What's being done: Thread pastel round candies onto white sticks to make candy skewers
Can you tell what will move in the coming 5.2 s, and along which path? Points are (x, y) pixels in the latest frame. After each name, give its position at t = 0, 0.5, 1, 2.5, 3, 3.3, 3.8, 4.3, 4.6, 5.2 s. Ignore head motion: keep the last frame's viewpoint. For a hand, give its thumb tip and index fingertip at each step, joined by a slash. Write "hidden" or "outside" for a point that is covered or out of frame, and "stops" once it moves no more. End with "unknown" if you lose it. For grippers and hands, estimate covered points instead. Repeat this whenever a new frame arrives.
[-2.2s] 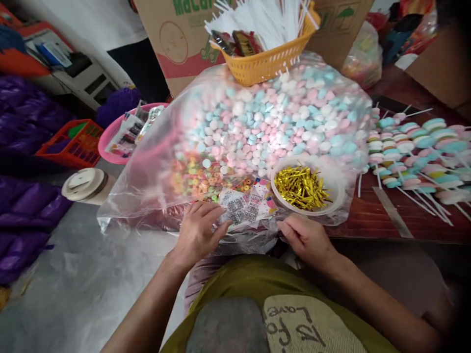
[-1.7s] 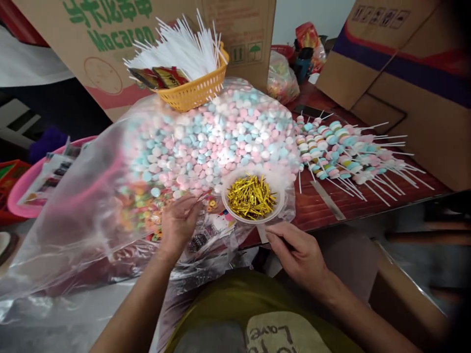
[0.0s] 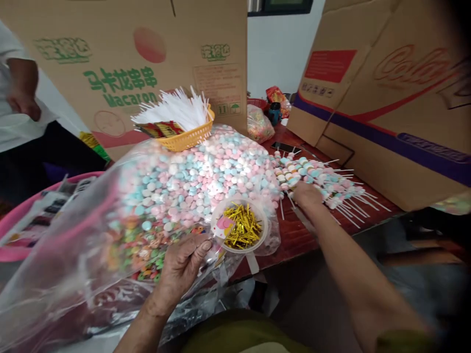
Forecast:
clear printed candy wrapper: (216, 233) (205, 241) (213, 259) (212, 269) (213, 261) (212, 267) (206, 285) (205, 279) (214, 271) (220, 279)
pastel candy skewer: hidden hidden (241, 249) (237, 263) (237, 258) (232, 256) (226, 266) (226, 276) (228, 265) (224, 278)
left hand: (207, 245)/(215, 240) (197, 250)/(206, 242) (220, 276)/(220, 254) (228, 297)/(227, 285) (210, 261)/(207, 254) (226, 286)/(220, 267) (219, 327)/(214, 304) (220, 313)/(213, 288) (217, 288)/(213, 266) (234, 306)/(230, 280)

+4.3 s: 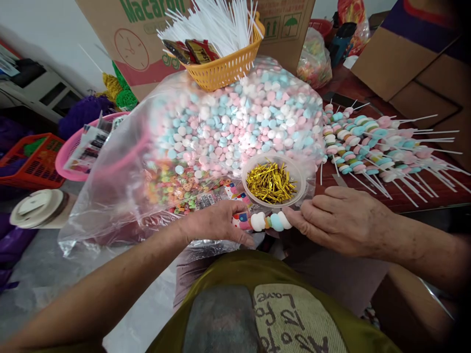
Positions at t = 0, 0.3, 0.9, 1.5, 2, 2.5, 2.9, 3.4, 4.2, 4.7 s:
clear printed candy wrapper: (241, 221) (247, 217) (252, 224) (246, 215) (240, 213) (237, 226) (245, 230) (254, 218) (247, 213) (240, 225)
pastel candy skewer: (265, 222) (264, 214) (257, 224) (252, 217) (243, 214) (246, 225) (245, 230) (246, 222) (240, 218) (233, 230)
left hand: (257, 249)/(248, 229) (249, 230)/(246, 212) (266, 247)/(261, 227) (243, 224)/(233, 213) (245, 219)/(241, 207) (242, 256)/(240, 241) (263, 265)/(255, 247) (248, 227)/(247, 232) (245, 211)/(247, 222) (247, 228)/(244, 242)
right hand: (305, 220)/(285, 213) (306, 212)/(289, 214) (279, 224)/(275, 227) (281, 222)/(282, 230) (287, 212)/(287, 223) (308, 218)/(294, 219) (282, 220)/(279, 229) (276, 208)/(275, 213) (250, 216)/(253, 216) (260, 214)/(250, 213)

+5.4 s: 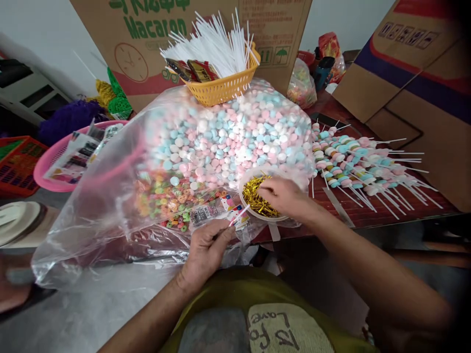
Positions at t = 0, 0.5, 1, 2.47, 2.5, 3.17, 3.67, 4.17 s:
clear printed candy wrapper: (231, 222) (237, 229) (233, 236) (224, 256) (224, 256) (233, 234) (233, 232) (223, 226)
pastel candy skewer: (227, 227) (236, 234) (232, 240) (224, 256) (224, 256) (234, 239) (233, 236) (222, 230)
gold twist tie: hidden (249, 212) (242, 217) hidden hidden (234, 204) hidden hidden
left hand: (234, 229)/(239, 230) (248, 214)/(250, 215) (241, 220)/(242, 233) (235, 232)/(238, 198) (235, 231)/(238, 198) (229, 221)/(223, 208) (230, 211)/(222, 222) (227, 213)/(231, 214)
right hand: (254, 195)/(261, 204) (263, 210)/(266, 220) (240, 221)/(252, 227) (232, 234)/(246, 243) (232, 232)/(247, 242) (236, 204)/(233, 210) (263, 182)/(266, 184) (226, 213)/(235, 221)

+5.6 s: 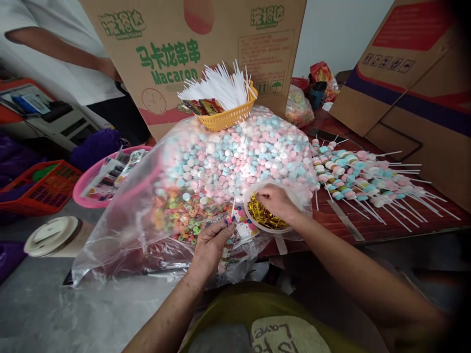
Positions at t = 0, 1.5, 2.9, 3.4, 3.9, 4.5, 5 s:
clear printed candy wrapper: (227, 243) (241, 238) (217, 213) hidden hidden hidden hidden
pastel candy skewer: (226, 247) (241, 242) (218, 210) hidden hidden hidden hidden
clear printed candy wrapper: hidden hidden hidden hidden (225, 210) (276, 232) (273, 213)
left hand: (238, 224)/(235, 236) (246, 220)/(251, 227) (218, 232)/(230, 224) (264, 234)/(263, 236) (230, 213)/(226, 219) (272, 237)/(270, 242) (266, 223)/(265, 228)
right hand: (257, 195)/(262, 201) (251, 222)/(250, 194) (215, 233)/(223, 255) unknown

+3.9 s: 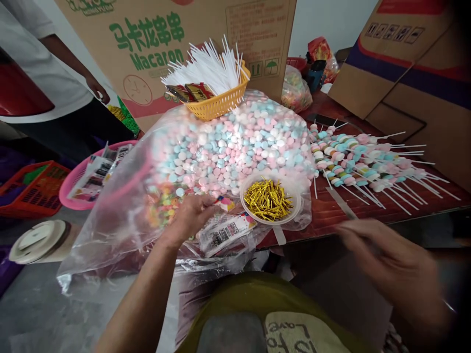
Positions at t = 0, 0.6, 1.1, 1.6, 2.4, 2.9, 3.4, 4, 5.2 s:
clear printed candy wrapper: (219, 205) (272, 224) (270, 206) (252, 202) (263, 230) (258, 228) (260, 243) (253, 233) (264, 231)
pastel candy skewer: hidden hidden hidden (379, 122) (285, 222) (278, 225) (278, 240) (258, 231) (262, 234)
left hand: (224, 207)/(221, 214) (269, 230)/(267, 235) (262, 216)/(262, 221) (239, 212)/(251, 206) (275, 256)/(270, 226) (275, 244)/(260, 224) (276, 272)/(270, 253) (255, 259)/(258, 237) (273, 246)/(268, 226)
right hand: (315, 233)/(309, 224) (284, 215)/(294, 231) (316, 176)/(313, 190) (382, 150)/(368, 157) (336, 212)/(317, 212) unknown

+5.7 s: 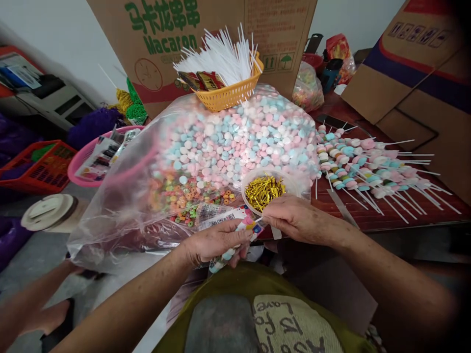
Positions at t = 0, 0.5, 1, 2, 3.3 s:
clear printed candy wrapper: (237, 244) (231, 244) (217, 265) (229, 227) (233, 235)
pastel candy skewer: (230, 251) (226, 252) (215, 268) (227, 232) (233, 238)
left hand: (257, 237)/(252, 246) (251, 247)/(244, 254) (242, 262)/(237, 269) (239, 208)/(237, 208) (242, 206)/(239, 207)
right hand: (264, 217)/(274, 226) (242, 222)/(252, 240) (243, 250)/(238, 248) (259, 191)/(253, 195) (243, 209)/(252, 221)

